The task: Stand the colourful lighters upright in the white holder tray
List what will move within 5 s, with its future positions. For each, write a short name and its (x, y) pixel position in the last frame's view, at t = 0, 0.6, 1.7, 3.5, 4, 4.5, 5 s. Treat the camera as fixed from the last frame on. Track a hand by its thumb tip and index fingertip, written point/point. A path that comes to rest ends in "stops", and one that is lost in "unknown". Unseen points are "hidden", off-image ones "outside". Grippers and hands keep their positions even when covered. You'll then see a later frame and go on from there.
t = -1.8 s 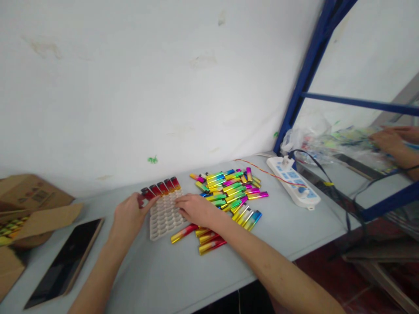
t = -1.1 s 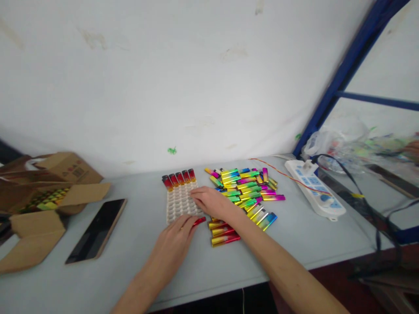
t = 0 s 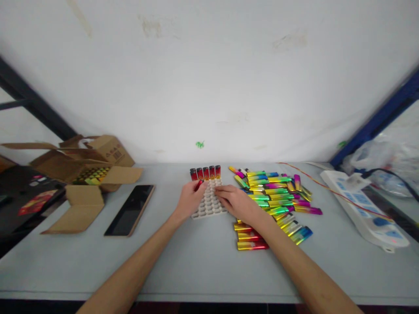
red and gold lighter: (198, 185) (180, 176) (190, 183) (198, 175) stops
left hand: (207, 182)/(201, 193) (192, 167)/(187, 178) (196, 173)/(189, 175) (198, 179)/(203, 167) (251, 181)/(255, 181) (265, 187)/(267, 180) (246, 183)/(246, 172)

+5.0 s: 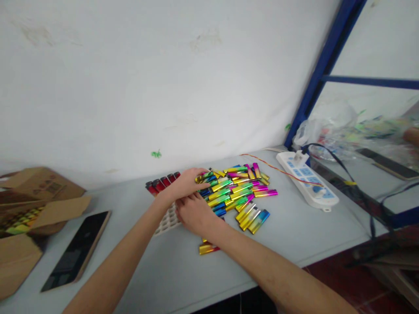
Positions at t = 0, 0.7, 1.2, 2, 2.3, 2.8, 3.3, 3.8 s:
red and gold lighter: (206, 230) (206, 230) (206, 230) (206, 230) (217, 226) (203, 238) (165, 237) (149, 199)
red and gold lighter: (209, 249) (209, 249) (209, 249) (217, 245) (219, 244) (204, 245) (175, 240) (176, 242)
red and gold lighter: (207, 240) (207, 240) (207, 240) (217, 235) (220, 233) (208, 235) (172, 231) (168, 236)
left hand: (209, 184)/(210, 173) (199, 179)/(201, 181) (173, 181)/(176, 185) (223, 248)/(222, 229) (216, 244)/(220, 228) (199, 248)/(212, 237) (161, 251)/(176, 240) (157, 189)/(165, 195)
right hand: (179, 209)/(177, 201) (178, 211)/(176, 201) (180, 200)/(182, 201) (214, 162)/(218, 171) (213, 163)/(217, 172) (210, 166)/(214, 176) (203, 173)/(209, 184) (185, 194)/(193, 201)

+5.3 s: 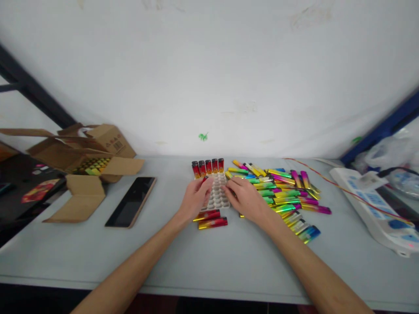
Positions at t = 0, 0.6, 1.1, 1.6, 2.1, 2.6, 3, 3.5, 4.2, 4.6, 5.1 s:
red and gold lighter: (204, 181) (197, 169) (201, 163) (204, 169) (207, 167) (208, 171) (210, 168) stops
red and gold lighter: (213, 224) (213, 224) (213, 224) (213, 224) (213, 224) (213, 224) (219, 224) (225, 185) (213, 188) (211, 184) (209, 165)
left hand: (216, 176)/(208, 191) (202, 160)/(198, 166) (205, 160)/(205, 155) (208, 170)/(211, 166) (210, 170)/(214, 165) (213, 174)/(211, 173) (221, 230)/(216, 228) (235, 189)/(234, 185) (218, 175)/(213, 194) (215, 168)/(214, 190) (219, 164)/(220, 164)
right hand: (223, 188)/(224, 193) (219, 193)/(216, 190) stops

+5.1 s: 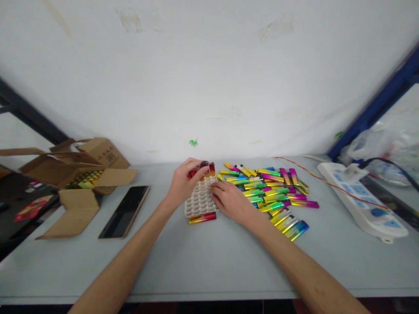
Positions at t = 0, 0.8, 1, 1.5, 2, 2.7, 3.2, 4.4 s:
red and gold lighter: (198, 170) (204, 171) stops
red and gold lighter: (202, 218) (202, 218) (202, 218) (206, 216) (210, 229) (191, 183) (189, 189) (209, 169)
left hand: (207, 168)/(209, 168) (212, 173)/(210, 168) (209, 176)/(209, 164) (211, 226)/(214, 215) (205, 239)/(218, 230) (195, 172)/(198, 190) (193, 177)/(193, 196) (217, 172)/(218, 168)

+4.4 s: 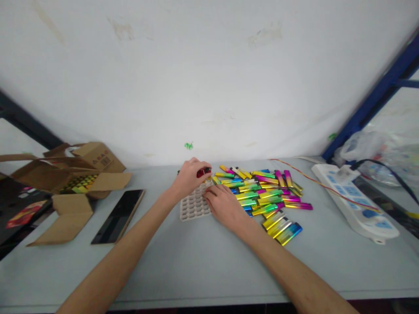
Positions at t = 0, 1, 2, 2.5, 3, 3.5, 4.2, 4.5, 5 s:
green and gold lighter: hidden hidden hidden (238, 177) (236, 172) (199, 192) (174, 190) (177, 186) (174, 177)
left hand: (211, 174)/(212, 170) (197, 176)/(198, 163) (193, 185)/(186, 167) (192, 187)/(187, 167) (182, 181)/(182, 171) (209, 202)/(211, 199) (188, 177)/(184, 196) (193, 183)/(186, 199) (187, 178)/(186, 193)
right hand: (206, 199)/(204, 198) (207, 199)/(204, 197) (202, 197)/(196, 195) (237, 178)/(237, 179) (239, 175)/(243, 182) (210, 187)/(212, 190) (207, 195)/(206, 198) (208, 196)/(207, 199) (206, 198)/(204, 201)

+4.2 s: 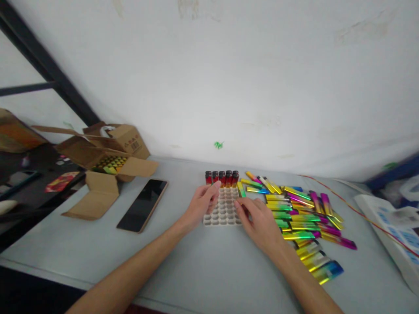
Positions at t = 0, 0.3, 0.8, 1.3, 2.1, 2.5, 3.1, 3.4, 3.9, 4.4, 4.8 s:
green and gold lighter: (212, 197) (213, 192) (214, 184) (203, 180) (212, 185) (214, 182) stops
green and gold lighter: (242, 190) (242, 190) (242, 190) (242, 190) (242, 190) (242, 190) (243, 190) (247, 186) (237, 202) (219, 195) (213, 193)
left hand: (222, 182)/(212, 200) (225, 189)/(213, 203) (222, 183)/(215, 198) (207, 170)/(204, 175) (212, 185)/(211, 181) (211, 184)/(212, 172) (220, 191)/(221, 196) (221, 192)/(225, 193) (241, 207)/(239, 208) (222, 181)/(221, 202) (214, 185)/(214, 199)
right hand: (237, 205)/(234, 207) (238, 205)/(235, 208) (235, 208)/(231, 210) (230, 212)/(227, 211) (250, 196)/(244, 190) (265, 197)/(264, 196) (242, 201)/(238, 194) (254, 191)/(247, 185) (246, 198)/(241, 194) (244, 201)/(239, 202) (242, 204)/(237, 205)

